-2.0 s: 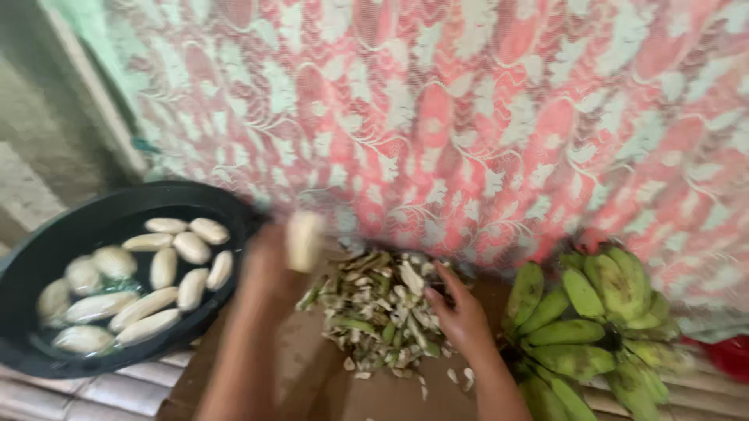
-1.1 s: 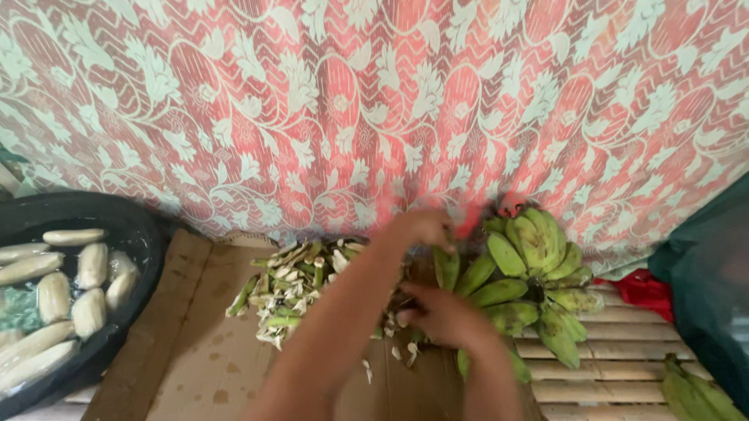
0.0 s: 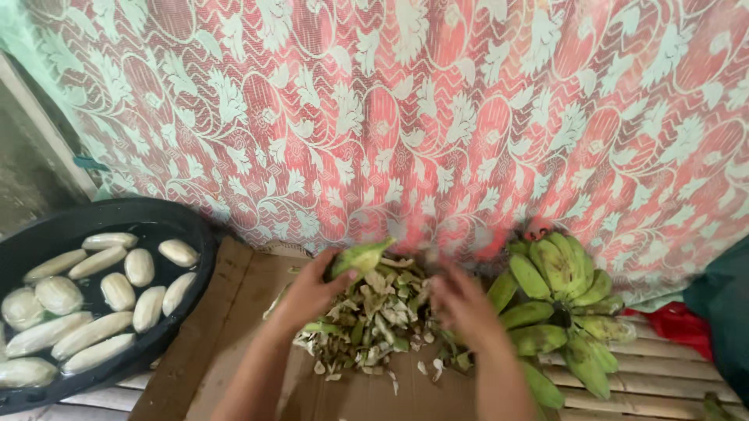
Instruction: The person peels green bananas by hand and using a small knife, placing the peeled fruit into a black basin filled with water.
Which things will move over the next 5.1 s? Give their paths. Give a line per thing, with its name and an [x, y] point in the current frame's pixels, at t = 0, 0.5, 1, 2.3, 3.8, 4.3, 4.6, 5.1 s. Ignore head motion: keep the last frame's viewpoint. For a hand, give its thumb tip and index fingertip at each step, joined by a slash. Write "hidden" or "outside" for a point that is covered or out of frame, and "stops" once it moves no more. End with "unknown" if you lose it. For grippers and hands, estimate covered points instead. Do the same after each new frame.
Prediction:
single green banana: [359, 258] [372, 275] [391, 267] [359, 216] hidden [373, 236] [388, 243] [393, 252]
small yellow-handled knife: [433, 269] [396, 290] [416, 287] [442, 292] [445, 257] [396, 273] [405, 273] [422, 287]
left hand: [357, 273]/[347, 254] [371, 292]/[363, 266] [385, 287]/[378, 257] [367, 235]/[358, 207] [403, 269]/[394, 243] [369, 234]/[377, 235] [386, 246]/[389, 244] [398, 257]/[395, 254]
right hand: [437, 283]/[442, 261] [393, 300]/[397, 274] [411, 275]/[410, 278] [439, 269]/[434, 282] [425, 267]/[461, 245] [388, 281]/[412, 246] [398, 279]/[423, 249] [423, 268]/[424, 255]

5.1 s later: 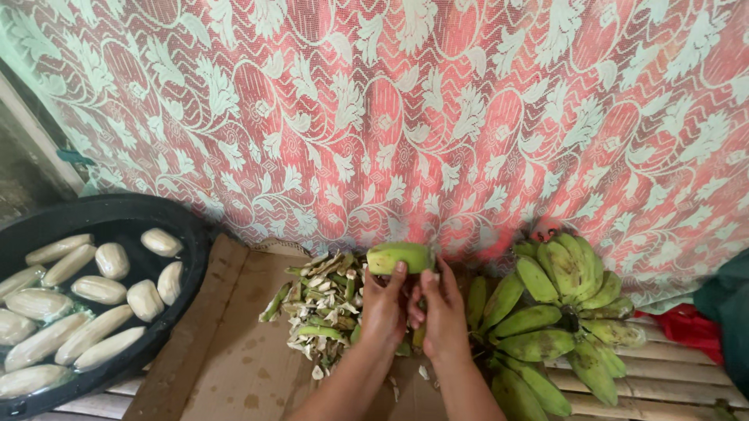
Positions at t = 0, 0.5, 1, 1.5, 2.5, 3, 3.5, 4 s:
single green banana: [399, 258] [372, 252] [373, 252] [375, 257] [380, 260] [392, 265] [389, 266] [393, 270]
small yellow-handled knife: [427, 292] [431, 299] [414, 300] [403, 301] [411, 308] [417, 309] stops
left hand: [403, 262]/[399, 258] [360, 245]/[371, 236] [364, 247]/[374, 236] [366, 251]/[375, 243] [379, 259]/[366, 242] [390, 266]/[383, 244] [384, 266]/[382, 240] [396, 274]/[383, 247]
right hand: [428, 273]/[429, 258] [430, 272]/[429, 266] [409, 284]/[408, 257] [395, 289]/[396, 260] [405, 286]/[405, 266] [409, 289]/[407, 266] [417, 287]/[408, 266] [410, 292]/[409, 269]

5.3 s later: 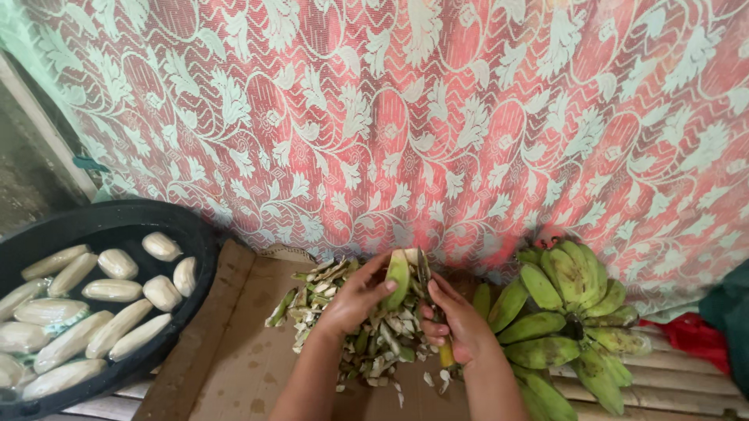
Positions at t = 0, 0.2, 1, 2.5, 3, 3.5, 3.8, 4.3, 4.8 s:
single green banana: [397, 278] [392, 278] [377, 267] [381, 260] [387, 262] [398, 263] [401, 266] [392, 272] [371, 251]
small yellow-handled knife: [434, 308] [435, 304] [398, 301] [410, 313] [419, 316] [425, 315] [428, 313] [441, 312] [412, 301]
left hand: [397, 286]/[397, 251] [381, 271]/[394, 254] [359, 254]/[380, 250] [377, 260]/[379, 242] [386, 266]/[382, 246] [405, 275]/[391, 243] [408, 278]/[388, 242] [376, 264]/[386, 251] [359, 248]/[365, 235]
right hand: [434, 284]/[421, 269] [437, 280]/[423, 267] [388, 307]/[397, 264] [399, 298]/[402, 267] [413, 292]/[409, 270] [418, 288]/[416, 271] [419, 288]/[419, 270] [432, 290]/[433, 270] [404, 299]/[419, 265]

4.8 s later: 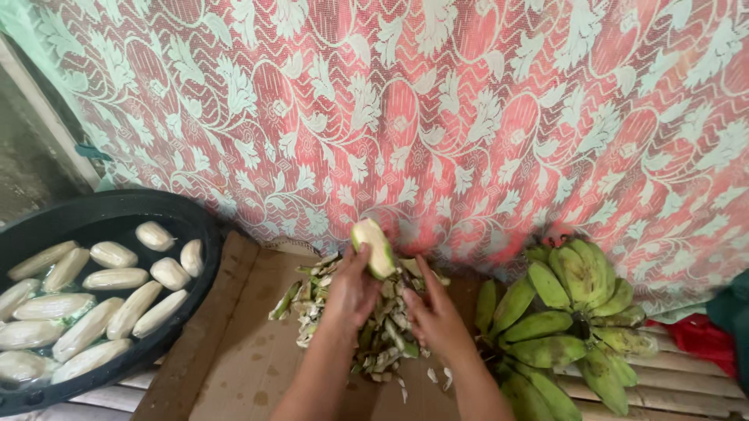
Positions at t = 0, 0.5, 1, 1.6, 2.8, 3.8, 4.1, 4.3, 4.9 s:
single green banana: [373, 248] [385, 253] [389, 262] [396, 261] [412, 275] [383, 256] [387, 257] stops
small yellow-handled knife: [414, 298] [405, 293] [432, 308] [413, 293] [435, 309] [407, 290] [408, 288] [416, 296] [419, 310]
left hand: [362, 244]/[368, 232] [376, 255]/[382, 238] [380, 261]/[382, 242] [390, 265]/[393, 246] [413, 287]/[403, 254] [371, 260]/[377, 245] [376, 262]/[381, 246] [374, 260]/[381, 244] [377, 263]/[388, 247]
right hand: [407, 296]/[422, 263] [396, 295]/[411, 262] [424, 288]/[419, 279] [409, 296]/[416, 267] [438, 285]/[431, 267] [399, 303]/[413, 262] [402, 299]/[410, 265] [409, 294]/[411, 267] [411, 294]/[411, 266]

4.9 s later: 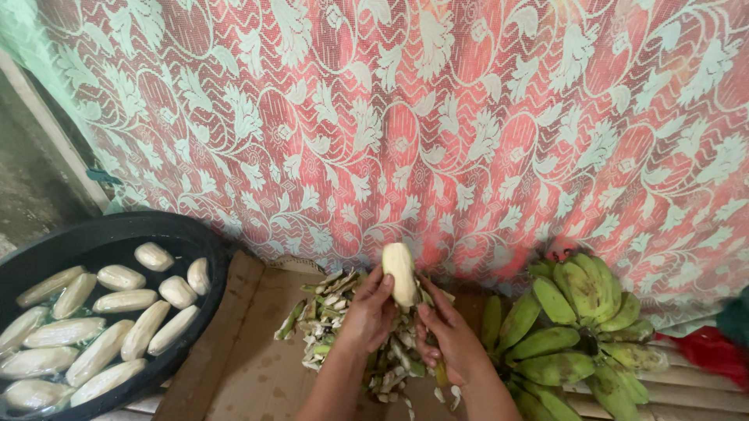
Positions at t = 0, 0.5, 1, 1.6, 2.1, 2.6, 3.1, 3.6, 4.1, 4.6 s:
single green banana: [399, 274] [402, 279] [411, 282] [403, 288] [388, 271] [396, 272] [398, 274] [404, 278] [410, 282] [410, 284]
small yellow-handled knife: [428, 324] [435, 325] [441, 325] [446, 324] [415, 306] [417, 306] [423, 326] [429, 324] [436, 328] [439, 325]
left hand: [386, 276]/[396, 260] [394, 282]/[401, 259] [405, 289]/[406, 261] [385, 280]/[403, 267] [373, 268]/[386, 256] [392, 275]/[392, 255] [390, 277]/[401, 259] [399, 283]/[401, 257] [413, 292]/[403, 264] [406, 289]/[413, 265]
right hand: [420, 308]/[419, 280] [434, 304]/[423, 286] [443, 300]/[427, 284] [452, 308]/[432, 292] [409, 313]/[412, 283] [412, 308]/[416, 283] [416, 310]/[415, 281] [428, 299]/[418, 283] [437, 298]/[427, 281] [438, 300]/[425, 282]

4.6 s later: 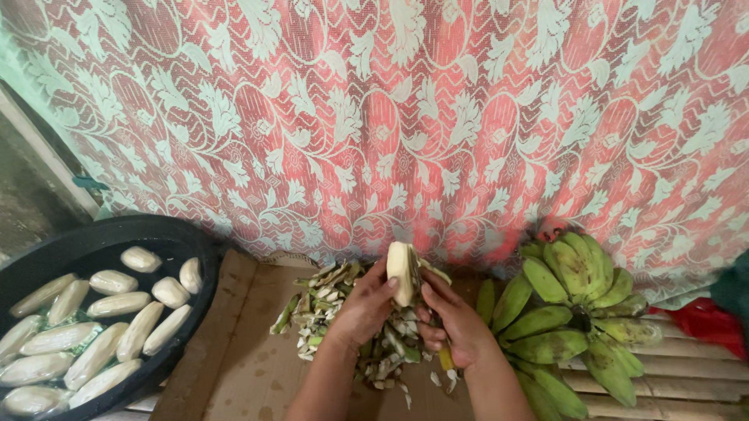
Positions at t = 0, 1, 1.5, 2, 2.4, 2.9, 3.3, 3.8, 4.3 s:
single green banana: [400, 274] [380, 262] [383, 263] [382, 265] [387, 270] [388, 276] [397, 275] [404, 279] [397, 281]
small yellow-handled knife: [431, 312] [406, 298] [405, 296] [413, 314] [414, 316] [419, 315] [423, 317] [430, 315] [436, 308]
left hand: [395, 278]/[402, 254] [375, 267]/[379, 245] [382, 270]/[380, 246] [379, 272]/[378, 247] [390, 278]/[381, 247] [382, 277]/[382, 259] [401, 286]/[393, 252] [409, 290]/[404, 260] [394, 285]/[396, 258]
right hand: [427, 288]/[415, 271] [401, 306]/[407, 269] [401, 299]/[405, 269] [404, 304]/[402, 274] [408, 296]/[407, 273] [408, 304]/[405, 276] [417, 294]/[415, 273] [421, 290]/[418, 270] [438, 281]/[422, 288]

